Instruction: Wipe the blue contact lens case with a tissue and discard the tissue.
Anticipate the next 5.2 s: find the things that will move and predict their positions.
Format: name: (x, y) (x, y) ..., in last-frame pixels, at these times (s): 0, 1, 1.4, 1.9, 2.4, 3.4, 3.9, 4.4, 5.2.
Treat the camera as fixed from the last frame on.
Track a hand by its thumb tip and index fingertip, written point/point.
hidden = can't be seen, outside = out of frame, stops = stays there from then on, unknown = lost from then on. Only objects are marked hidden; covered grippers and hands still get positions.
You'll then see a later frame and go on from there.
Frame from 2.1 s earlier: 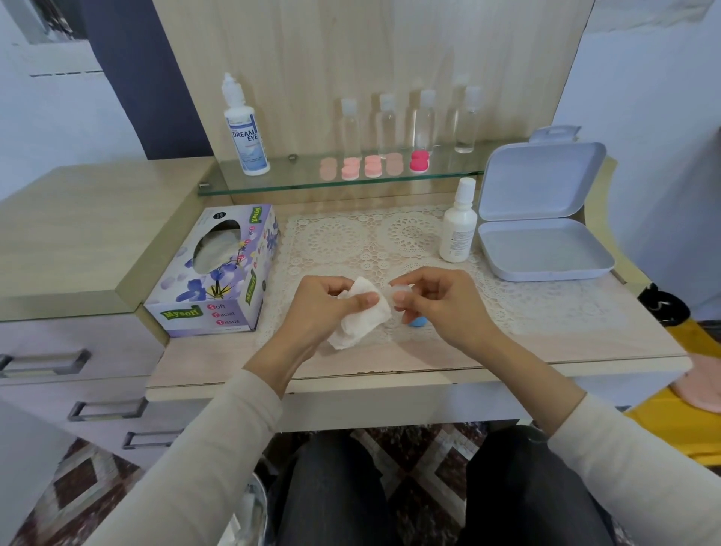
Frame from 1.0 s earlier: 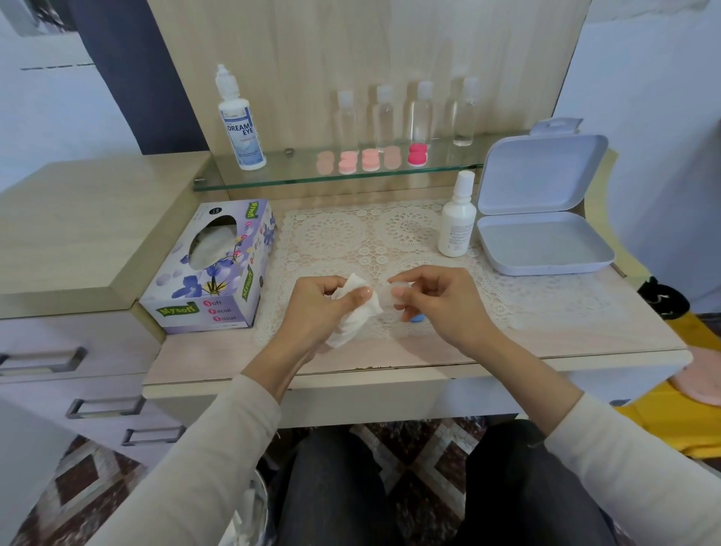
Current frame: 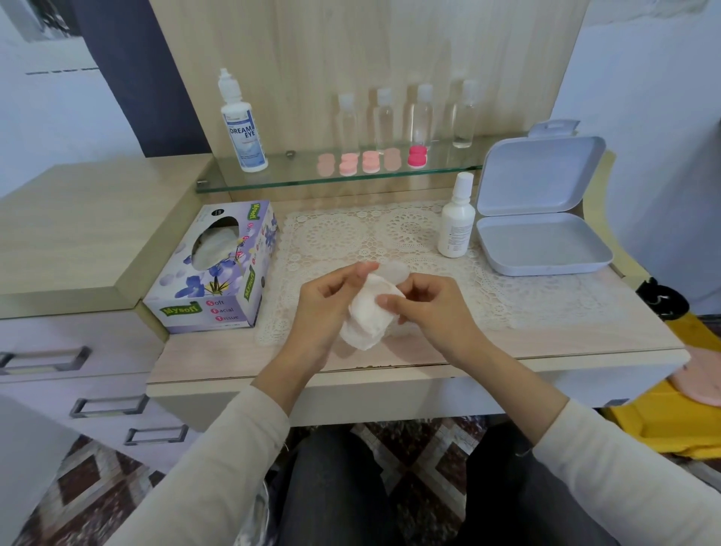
white tissue: (368, 312) (415, 316) (414, 320) (416, 322) (414, 306) (440, 306) (324, 327) (220, 488) (228, 511)
clear contact lens case base: (385, 271) (383, 302) (379, 304) (379, 301) (383, 299) (377, 310) hidden hidden hidden
left hand: (368, 266)/(381, 266) (380, 300)/(384, 283) (375, 300)/(380, 285) (373, 298)/(378, 280) (378, 300)/(383, 285) (381, 313)/(381, 291) (253, 330)/(254, 304) (107, 529)/(115, 516) outside
right hand: (377, 301)/(388, 307) (395, 296)/(412, 302) (390, 306)/(403, 302) (392, 307)/(398, 298) (400, 288)/(425, 308) (431, 276)/(437, 287) (311, 315)/(299, 317) (172, 493)/(164, 486) (190, 501)/(193, 514)

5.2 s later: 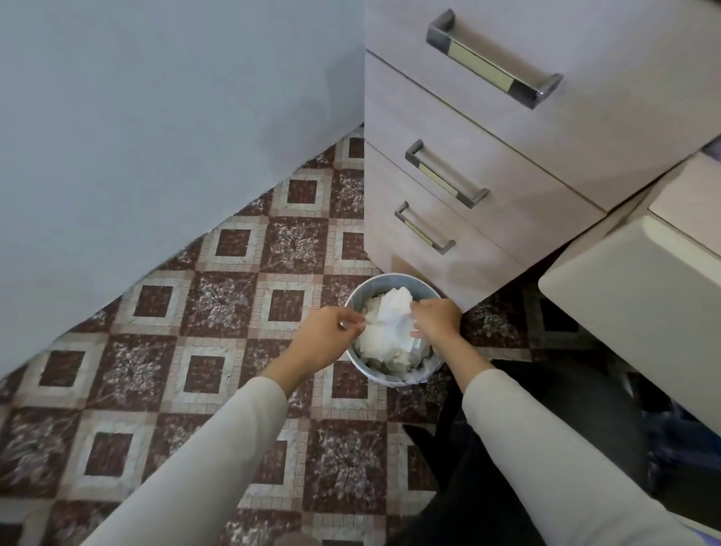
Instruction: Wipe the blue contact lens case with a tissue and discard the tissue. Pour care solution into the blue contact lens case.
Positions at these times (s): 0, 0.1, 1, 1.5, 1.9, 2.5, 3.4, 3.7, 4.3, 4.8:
left hand: (363, 320)/(364, 317) (364, 321)/(365, 318) (470, 309)/(468, 297) outside outside outside unknown
right hand: (413, 308)/(410, 320) (415, 304)/(419, 322) (516, 333)/(503, 316) outside unknown

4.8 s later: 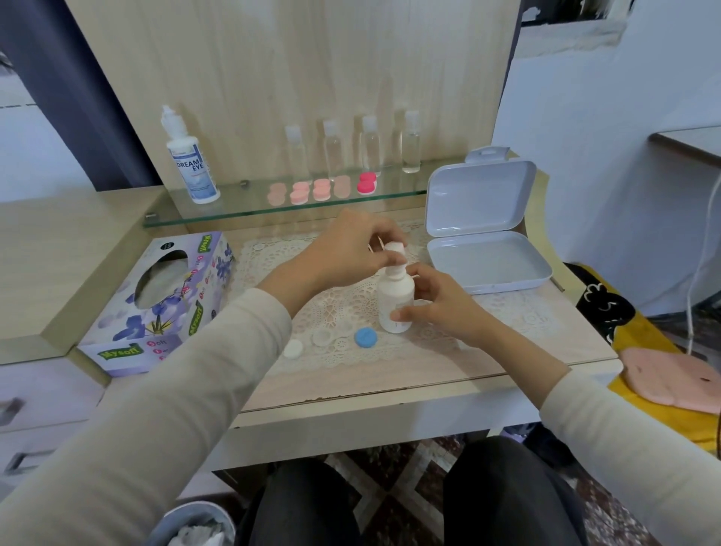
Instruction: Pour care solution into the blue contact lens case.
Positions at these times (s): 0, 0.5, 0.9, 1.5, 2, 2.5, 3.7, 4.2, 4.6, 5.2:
small white solution bottle: (395, 301) (396, 300) (391, 300) (370, 295) (361, 303) (357, 301) (362, 302) (383, 300) stops
white bottle cap: (394, 253) (333, 245) (256, 326) stops
left hand: (404, 253)/(405, 243) (340, 243)/(336, 230) (263, 333)/(262, 315) (329, 339)/(318, 318) (329, 343)/(326, 327) (328, 344)/(324, 327) (326, 341)/(323, 324) stops
right hand: (389, 316)/(391, 281) (389, 317)/(392, 283) (383, 316)/(392, 285) (377, 316)/(370, 279) (377, 304)/(350, 278) (370, 299)/(342, 278) (375, 305)/(350, 274) (398, 308)/(373, 279) (394, 300)/(369, 275) (395, 301)/(371, 275)

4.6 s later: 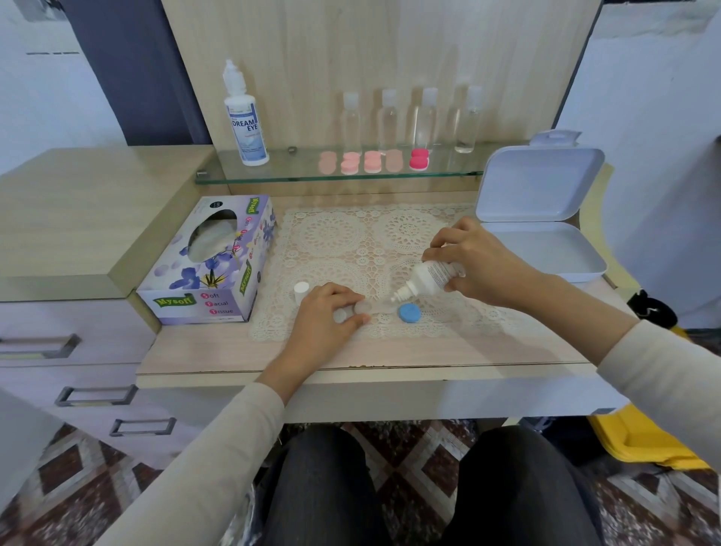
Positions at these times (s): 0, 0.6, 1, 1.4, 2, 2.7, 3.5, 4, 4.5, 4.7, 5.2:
small white solution bottle: (430, 277) (431, 277) (434, 281) (434, 274) (441, 285) (443, 286) (445, 285) (444, 286) (444, 285) (444, 285) (458, 257)
white bottle cap: (301, 290) (301, 290) (301, 290) (301, 290) (301, 290) (305, 289) (457, 235) (457, 235) (457, 239) (457, 235) (472, 213)
left hand: (368, 311)/(364, 293) (368, 312)/(364, 294) (369, 312)/(364, 295) (368, 314)/(363, 289) (342, 317)/(344, 293) (311, 294)/(314, 271) (453, 249)/(474, 224) (471, 247)/(464, 224) (451, 240)/(463, 225) (471, 244)/(462, 223) (385, 271)/(378, 250)
right hand: (442, 279)/(419, 252) (443, 280)/(420, 252) (442, 286)/(421, 254) (439, 290)/(431, 251) (431, 295)/(448, 253) (430, 296)/(451, 253) (429, 296)/(452, 255) (430, 296)/(451, 253) (430, 296)/(451, 253) (431, 296)/(452, 253) (444, 264)/(466, 228)

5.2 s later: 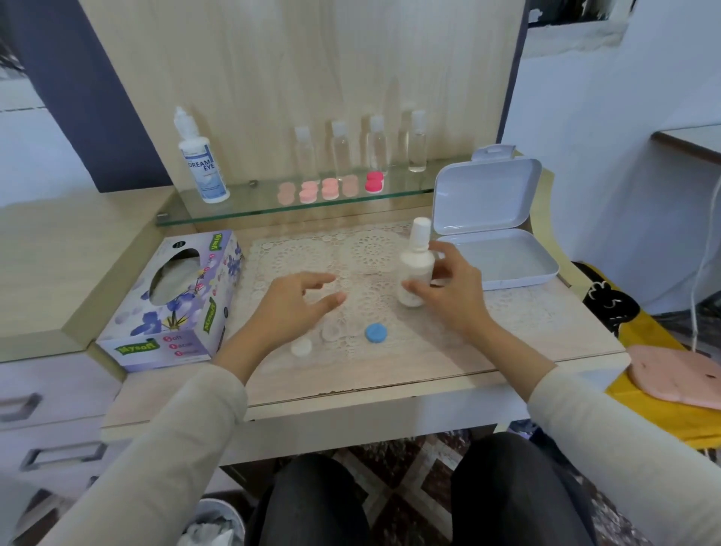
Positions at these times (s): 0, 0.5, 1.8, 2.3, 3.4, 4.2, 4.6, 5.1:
blue lens case cap: (375, 332) (375, 332) (375, 332) (375, 332) (375, 332) (375, 332) (375, 332) (374, 317)
white lens case cap: (301, 346) (301, 346) (318, 321) (331, 328) stops
small white solution bottle: (415, 274) (415, 244) stops
white bottle cap: (420, 232) (419, 206) stops
left hand: (346, 295)/(339, 275) (322, 349)/(309, 310) (326, 326)/(321, 313) (340, 336)/(336, 320) (348, 338)/(331, 311) (346, 333)/(331, 323) (336, 336)/(339, 320) (337, 335)/(337, 315)
right hand: (403, 282)/(421, 245) (402, 248)/(424, 221) (348, 329)/(345, 312) (347, 330)/(347, 317) (348, 333)/(348, 318) (350, 330)/(347, 316) (351, 332)/(346, 315) (376, 320)/(364, 311)

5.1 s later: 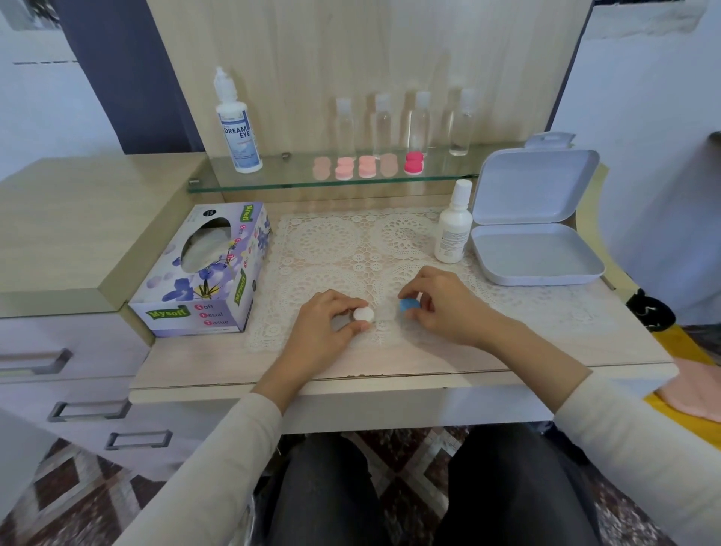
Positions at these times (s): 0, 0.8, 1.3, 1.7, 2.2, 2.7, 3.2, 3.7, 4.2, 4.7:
blue lens case cap: (409, 303) (384, 310) (385, 310) (384, 310) (387, 302) (384, 310) stops
right hand: (409, 306)/(396, 297) (388, 307)/(374, 303) (387, 315)/(381, 310) (389, 311)/(376, 308) (395, 303)/(373, 297) (390, 310)/(371, 304) (387, 312)/(373, 308) (388, 314)/(377, 305) (385, 312)/(376, 305) (373, 327)/(383, 305)

